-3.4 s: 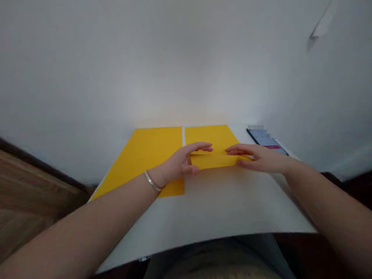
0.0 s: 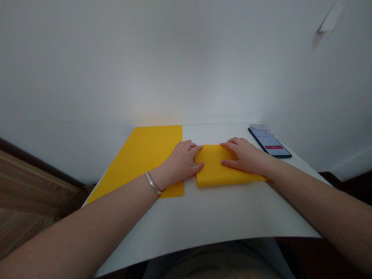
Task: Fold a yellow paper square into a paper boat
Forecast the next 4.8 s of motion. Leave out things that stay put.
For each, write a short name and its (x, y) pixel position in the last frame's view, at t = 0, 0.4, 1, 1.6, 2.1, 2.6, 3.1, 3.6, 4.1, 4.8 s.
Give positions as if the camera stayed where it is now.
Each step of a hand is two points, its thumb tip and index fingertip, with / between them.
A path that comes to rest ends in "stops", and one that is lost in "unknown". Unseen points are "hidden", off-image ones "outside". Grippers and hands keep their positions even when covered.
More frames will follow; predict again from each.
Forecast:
left hand: (202, 164)/(203, 148) (202, 166)/(204, 148) (198, 151)/(197, 141) (200, 150)/(204, 143) (201, 151)/(205, 143) (201, 149)/(202, 143) (202, 148)/(203, 143) (201, 147)/(205, 142) (201, 145)/(206, 138) (202, 144)/(204, 145)
right hand: (222, 161)/(220, 146) (211, 161)/(212, 147) (217, 150)/(215, 150) (220, 147)/(216, 144) (214, 150)/(211, 146) (211, 150)/(208, 146) (207, 144)/(206, 146) (209, 144)/(208, 145) (210, 143)/(206, 142) (210, 142)/(199, 141)

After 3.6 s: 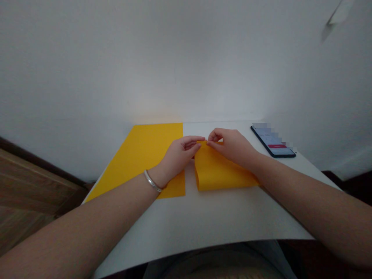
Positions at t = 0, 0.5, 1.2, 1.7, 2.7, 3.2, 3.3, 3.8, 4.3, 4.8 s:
yellow paper sheet: (222, 167) (223, 166) (223, 166) (219, 163) (215, 159) stops
left hand: (202, 145)/(206, 140) (201, 143)/(206, 136) (203, 143)/(205, 143) (193, 139)/(197, 135) (185, 140)/(188, 133) (184, 143)/(186, 139) (184, 143)/(186, 135) (188, 142)/(190, 137) (186, 142)/(190, 139) (186, 145)/(193, 148)
right hand: (209, 143)/(209, 144) (211, 141)/(207, 141) (211, 140)/(200, 139) (215, 140)/(205, 135) (240, 140)/(237, 136) (241, 139)/(242, 138) (241, 138)/(241, 133) (240, 135)/(237, 131) (238, 138)/(235, 134) (237, 140)/(231, 142)

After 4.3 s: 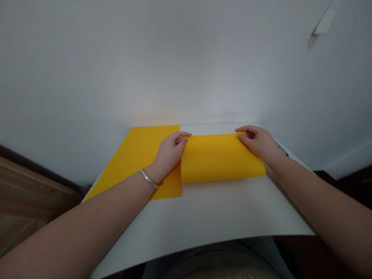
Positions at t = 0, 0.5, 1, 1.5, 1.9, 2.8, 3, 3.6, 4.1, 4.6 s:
left hand: (187, 140)/(191, 137) (187, 143)/(194, 147) (187, 143)/(195, 144) (189, 144)/(195, 145) (189, 144)/(196, 146) (196, 147)/(195, 147) (198, 149)/(193, 148) (206, 153)/(202, 149) (208, 157)/(211, 148) (217, 164)/(211, 148)
right hand: (238, 136)/(235, 132) (237, 138)/(231, 140) (235, 138)/(229, 140) (234, 138)/(228, 140) (230, 142)/(229, 142) (220, 145)/(227, 143) (220, 145)/(215, 143) (217, 152)/(214, 144) (216, 159)/(214, 144) (216, 165)/(214, 144)

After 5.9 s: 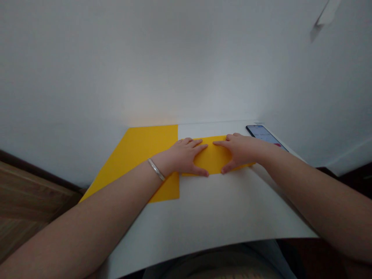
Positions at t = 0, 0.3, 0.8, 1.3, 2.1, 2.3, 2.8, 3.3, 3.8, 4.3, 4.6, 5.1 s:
yellow paper sheet: (213, 156) (213, 156) (212, 158) (212, 157) (211, 141) (210, 139) (211, 139) (210, 137) (213, 139) (209, 140) (209, 140) (213, 137)
left hand: (208, 176)/(207, 145) (199, 177)/(201, 145) (184, 179)/(194, 147) (184, 179)/(194, 147) (209, 163)/(213, 152) (215, 166)/(210, 154) (206, 157)/(203, 159) (210, 151)/(206, 150) (207, 150)/(203, 152) (204, 150)/(200, 153) (203, 150)/(201, 153) (207, 147)/(203, 149)
right hand: (222, 172)/(214, 144) (228, 172)/(218, 143) (240, 172)/(226, 143) (251, 168)/(231, 146) (218, 161)/(207, 158) (215, 160)/(209, 158) (217, 153)/(217, 154) (214, 149)/(216, 151) (227, 147)/(227, 148) (241, 147)/(241, 147) (252, 144)/(252, 145) (223, 146)/(223, 149)

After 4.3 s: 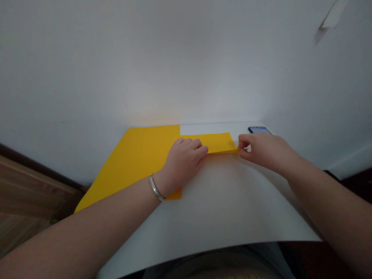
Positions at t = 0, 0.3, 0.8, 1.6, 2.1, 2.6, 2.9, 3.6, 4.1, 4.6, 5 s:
yellow paper sheet: (210, 143) (210, 144) (214, 140) (215, 141) (216, 139) (218, 138) (214, 141) (211, 141) (210, 145) (214, 151) (224, 157)
left hand: (204, 153)/(201, 156) (204, 154)/(201, 156) (207, 151)/(204, 153) (206, 149)/(203, 151) (189, 147)/(191, 150) (195, 151)/(201, 139) (199, 150)/(198, 150) (199, 156)/(207, 145) (198, 158)/(204, 146) (197, 165)/(202, 151) (212, 180)/(208, 171)
right hand: (243, 151)/(243, 151) (255, 148)/(255, 149) (224, 150)/(224, 153) (225, 151)/(225, 155) (234, 149)/(233, 152) (232, 149)/(232, 151) (225, 155)/(225, 156) (222, 159)/(217, 159) (231, 154)/(224, 155) (229, 162)/(228, 162) (230, 149)/(232, 151)

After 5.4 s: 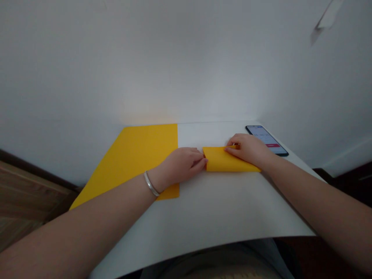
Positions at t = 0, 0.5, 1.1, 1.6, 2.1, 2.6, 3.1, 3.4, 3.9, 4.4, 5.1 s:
yellow paper sheet: (226, 160) (227, 160) (220, 163) (218, 164) (219, 165) (219, 166) (219, 166) (220, 167) (220, 167) (215, 160) (213, 156)
left hand: (206, 161)/(201, 169) (207, 162)/(209, 153) (205, 160)/(200, 151) (203, 158)/(195, 148) (201, 158)/(197, 149) (202, 153)/(201, 147) (202, 148)/(203, 147) (201, 152)/(201, 148) (199, 153)/(202, 149) (193, 148)/(196, 143) (190, 148)/(198, 151)
right hand: (226, 148)/(228, 150) (229, 148)/(229, 150) (225, 148)/(222, 150) (221, 149)/(217, 150) (214, 156)/(214, 150) (217, 154)/(206, 147) (216, 156)/(204, 148) (218, 156)/(204, 148) (217, 158)/(207, 148) (224, 149)/(217, 146) (227, 144)/(222, 144)

